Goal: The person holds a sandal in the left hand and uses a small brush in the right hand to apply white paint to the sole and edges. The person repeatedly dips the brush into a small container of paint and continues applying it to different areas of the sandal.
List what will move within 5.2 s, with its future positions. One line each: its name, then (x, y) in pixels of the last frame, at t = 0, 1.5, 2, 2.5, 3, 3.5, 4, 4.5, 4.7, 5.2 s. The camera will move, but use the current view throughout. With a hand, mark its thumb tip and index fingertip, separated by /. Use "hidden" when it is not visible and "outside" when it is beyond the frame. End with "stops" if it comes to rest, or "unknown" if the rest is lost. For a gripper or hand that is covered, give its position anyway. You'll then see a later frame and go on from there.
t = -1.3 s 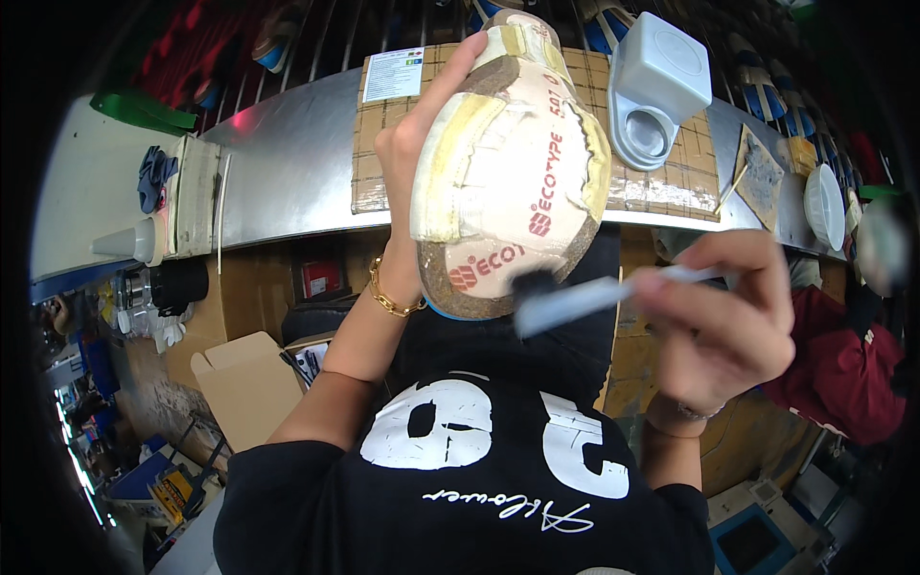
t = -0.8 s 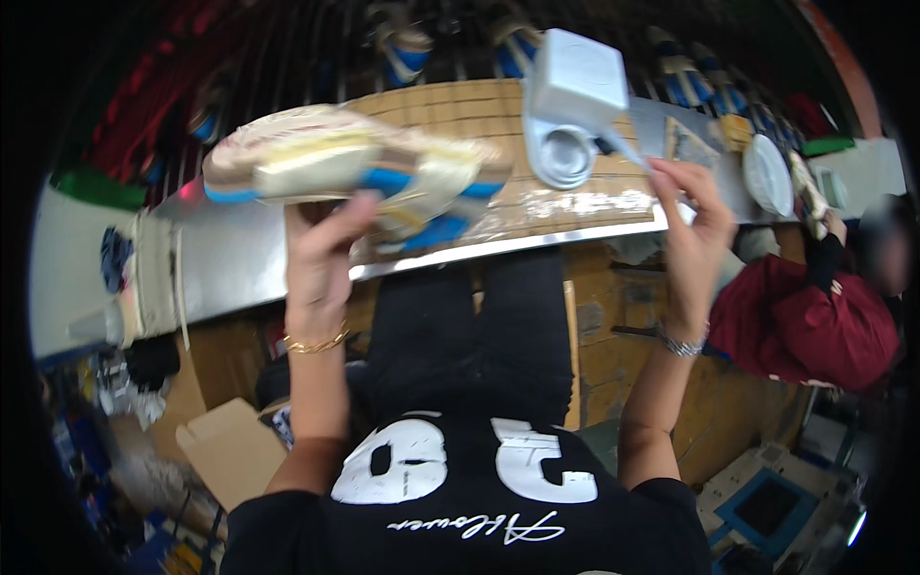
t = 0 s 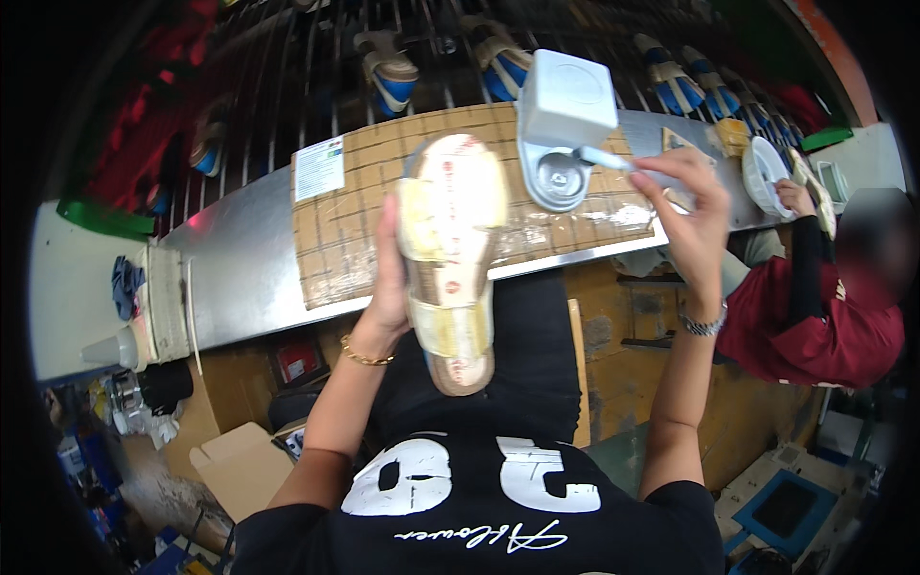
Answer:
small pale-blue brush with black bristles: (625, 167) (573, 304) (547, 282) (550, 242) (558, 297) (557, 325) (544, 315) (540, 332) (517, 359) (531, 389)
cork sandal with cream straps and red ECOTYPE print: (451, 256) (496, 295) (459, 281) (473, 286) (472, 298) (464, 295) (451, 280) (352, 242) (339, 252) (403, 250)
left hand: (374, 195)/(452, 189) (394, 200)/(532, 189) (324, 188)/(463, 153) (346, 189)/(484, 155) (337, 191)/(493, 154) (301, 211)/(463, 148) (307, 231)/(326, 157) (203, 296)/(230, 171) (194, 323)/(212, 182) (262, 184)/(362, 123)
right hand: (636, 177)/(637, 159) (609, 312)/(604, 277) (569, 279)/(568, 251) (578, 248)/(582, 220) (588, 293)/(576, 267) (587, 329)/(573, 292) (570, 311)/(557, 278) (560, 339)/(556, 317) (551, 350)/(543, 322) (551, 367)/(537, 354)

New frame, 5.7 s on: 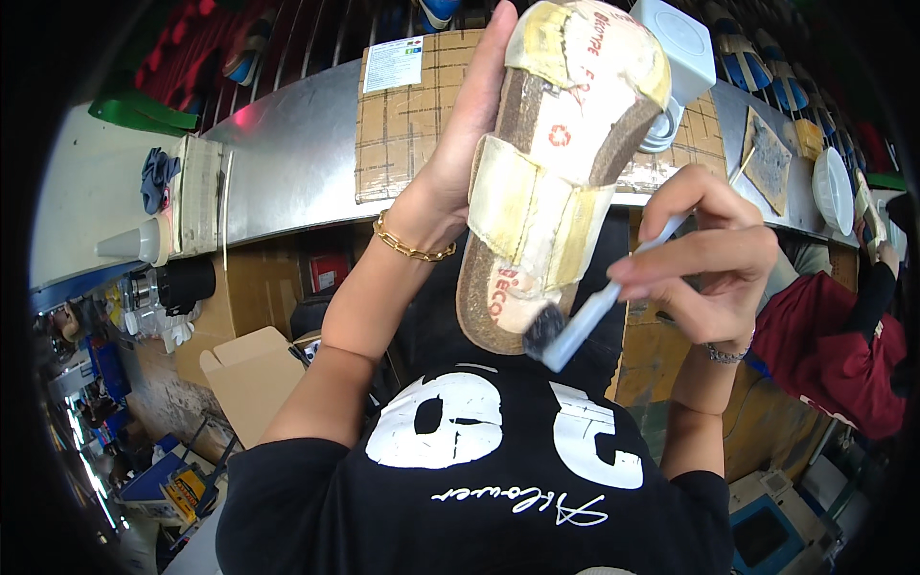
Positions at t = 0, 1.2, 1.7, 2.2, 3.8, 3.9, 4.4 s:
small pale-blue brush with black bristles: (604, 298) (577, 319) (599, 143) (649, 159) (698, 145) (706, 143) (700, 162)
cork sandal with cream straps and red ECOTYPE print: (553, 170) (502, 134) (401, 120) (308, 26) (298, 23) stops
cork sandal with cream straps and blue 37 marking: (438, 10) (438, 10) (438, 10) (438, 10) (402, 157) (412, 168) (590, 200)
left hand: (449, 18)/(557, 31) (395, 13)/(518, 9) (306, 73)/(416, 51) (259, 47)/(315, 37) (452, 118)/(396, 64) (502, 131)/(413, 56) (565, 166)/(541, 87)
right hand: (626, 288)/(622, 268) (611, 297)/(597, 275) (612, 151)/(612, 124) (650, 172)/(655, 155) (706, 151)/(699, 149) (715, 148)/(712, 141) (716, 176)/(731, 146)

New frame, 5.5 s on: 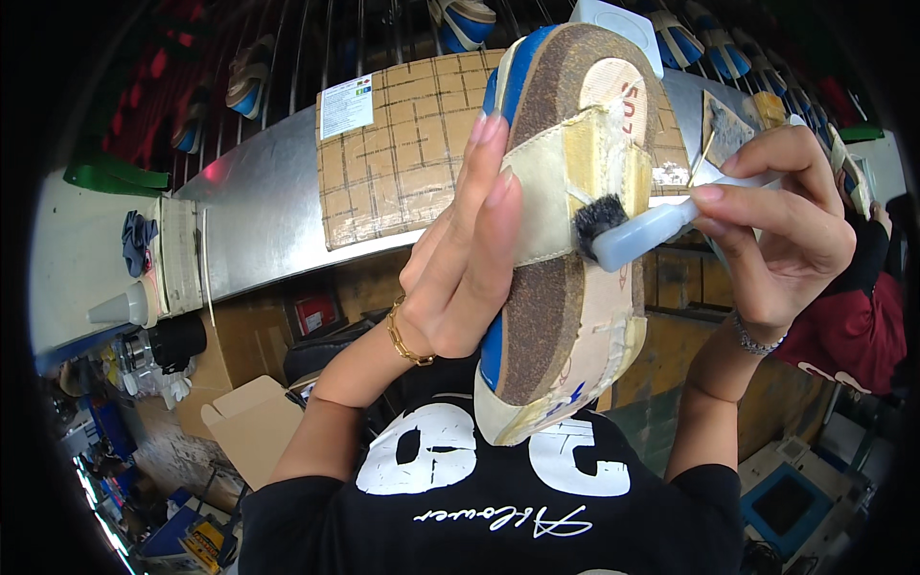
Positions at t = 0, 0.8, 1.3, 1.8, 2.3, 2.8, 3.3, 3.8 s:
small pale-blue brush with black bristles: (673, 217) (650, 177) (660, 235) (627, 310) (606, 235) (607, 237) (594, 308) (612, 304)
cork sandal with cream straps and blue 37 marking: (568, 237) (546, 199) (548, 216) (532, 213) (497, 184) (509, 183) (517, 201) (514, 194)
left hand: (514, 236)/(511, 158) (496, 203)/(448, 113) (495, 209)/(424, 114) (521, 179)/(421, 78) (503, 141)/(367, 66) (476, 116)/(357, 53) (490, 148)/(385, 58) (478, 141)/(388, 56)
right hand: (704, 225)/(702, 187) (682, 191)/(694, 154) (680, 242)/(687, 202) (639, 314)/(652, 283) (631, 233)/(633, 206) (629, 238)/(636, 206) (609, 314)/(619, 274) (622, 314)/(633, 268)

